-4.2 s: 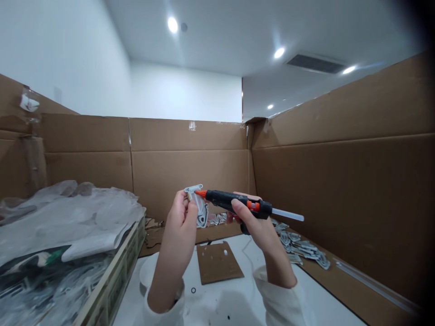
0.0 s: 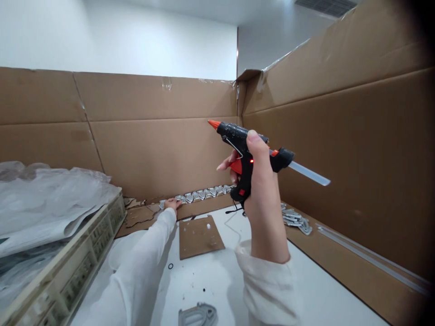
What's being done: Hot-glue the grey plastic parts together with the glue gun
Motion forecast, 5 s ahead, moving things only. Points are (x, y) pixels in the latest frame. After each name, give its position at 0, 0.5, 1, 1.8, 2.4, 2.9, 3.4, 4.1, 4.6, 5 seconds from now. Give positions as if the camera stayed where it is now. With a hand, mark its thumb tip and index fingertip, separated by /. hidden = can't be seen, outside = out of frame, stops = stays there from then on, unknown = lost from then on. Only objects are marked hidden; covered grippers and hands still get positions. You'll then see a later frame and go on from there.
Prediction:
black and orange hot glue gun: (247, 149) (247, 148) (247, 147) (210, 157) (194, 161) (189, 162) (193, 162) (188, 159) (188, 161) (181, 162)
grey pointed plastic part: (198, 316) (198, 316) (198, 316) (198, 316) (198, 316) (198, 316) (198, 316) (198, 316) outside outside
left hand: (178, 195)/(178, 196) (182, 199)/(182, 200) (170, 179)/(170, 180) (137, 197)/(136, 203) (141, 198)/(152, 196) unknown
right hand: (252, 132)/(233, 162) (252, 131)/(232, 158) (253, 130)/(236, 162) (212, 139)/(203, 172) (192, 147)/(187, 182) (184, 148)/(186, 181) (185, 147)/(189, 174) (184, 147)/(189, 174) (184, 147)/(188, 176) (178, 151)/(179, 170)

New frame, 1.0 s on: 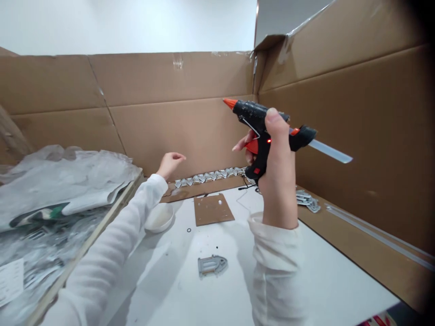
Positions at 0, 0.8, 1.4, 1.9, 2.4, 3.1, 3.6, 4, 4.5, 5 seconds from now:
black and orange hot glue gun: (265, 125) (231, 135) (218, 139) (214, 140) (216, 140) (213, 137) (213, 138) (207, 139) (209, 138) (211, 136)
grey pointed plastic part: (213, 264) (213, 264) (213, 264) (213, 264) (213, 264) (213, 264) (211, 267) (209, 269) (206, 271) (209, 211)
left hand: (185, 159)/(185, 160) (161, 174)/(159, 179) (168, 173)/(175, 172) unknown
right hand: (272, 109)/(253, 139) (235, 118)/(224, 149) (217, 126)/(209, 158) (211, 127)/(208, 157) (212, 126)/(211, 151) (212, 126)/(211, 151) (212, 126)/(212, 152) (207, 129)/(203, 147) (208, 129)/(210, 154) (205, 130)/(205, 154)

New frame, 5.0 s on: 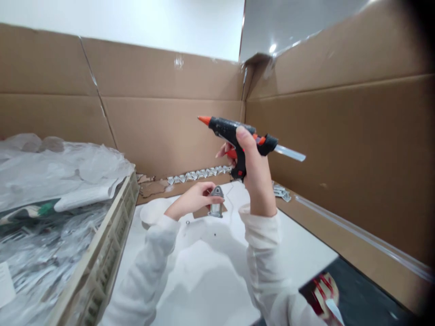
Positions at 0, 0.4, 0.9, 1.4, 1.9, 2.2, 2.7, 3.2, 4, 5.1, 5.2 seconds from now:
black and orange hot glue gun: (236, 136) (204, 152) (205, 147) (204, 147) (205, 146) (206, 146) (210, 145) (211, 144) (205, 151) stops
grey pointed plastic part: (216, 201) (180, 157) (172, 156) (172, 155) (176, 153) (181, 153) (185, 156) (182, 157) (164, 145) stops
left hand: (225, 204)/(219, 203) (188, 154)/(186, 160) (183, 154)/(177, 159) (186, 160)/(178, 157) (185, 159)/(176, 155) (184, 159)/(169, 156) (183, 159)/(172, 154) (181, 160)/(169, 155) (177, 150)/(171, 150) stops
right hand: (235, 131)/(226, 150) (194, 160)/(205, 162) (193, 157)/(196, 160) (193, 156)/(201, 157) (193, 154)/(204, 156) (195, 151)/(204, 153) (197, 151)/(202, 152) (196, 151)/(201, 154) (203, 144)/(203, 161) stops

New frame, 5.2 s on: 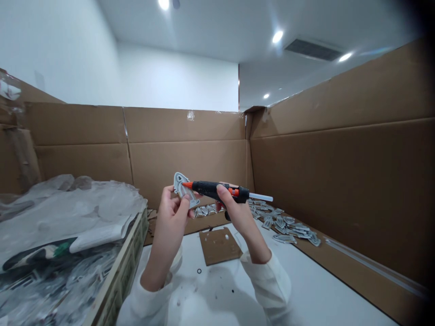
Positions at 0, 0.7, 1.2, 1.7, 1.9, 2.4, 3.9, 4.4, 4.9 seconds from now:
black and orange hot glue gun: (217, 191) (238, 185) (218, 193) (221, 194) (222, 194) (223, 194) (296, 171) (317, 170) (314, 170)
grey pointed plastic part: (185, 189) (181, 190) (186, 198) (188, 201) (188, 200) (187, 199) (189, 211) hidden hidden
left hand: (192, 192)/(187, 190) (181, 188)/(180, 190) (188, 193)/(188, 187) (190, 193)/(190, 189) (191, 192)/(192, 189) (189, 192)/(189, 189) (190, 204)/(190, 206) unknown
right hand: (215, 185)/(217, 201) (237, 177)/(231, 195) (218, 185)/(220, 203) (223, 186)/(220, 192) (224, 186)/(221, 197) (224, 186)/(226, 201) (314, 160)/(284, 175) (337, 161)/(304, 177) (334, 161)/(304, 177)

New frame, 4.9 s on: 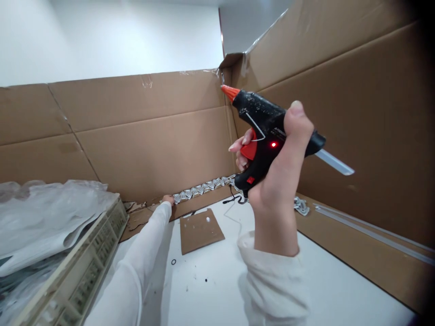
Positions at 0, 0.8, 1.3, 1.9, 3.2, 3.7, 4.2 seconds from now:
right hand: (299, 98)/(256, 140) (296, 95)/(255, 139) (298, 97)/(253, 141) (293, 96)/(252, 135) (299, 99)/(249, 141) (304, 90)/(249, 135) (302, 98)/(248, 145)

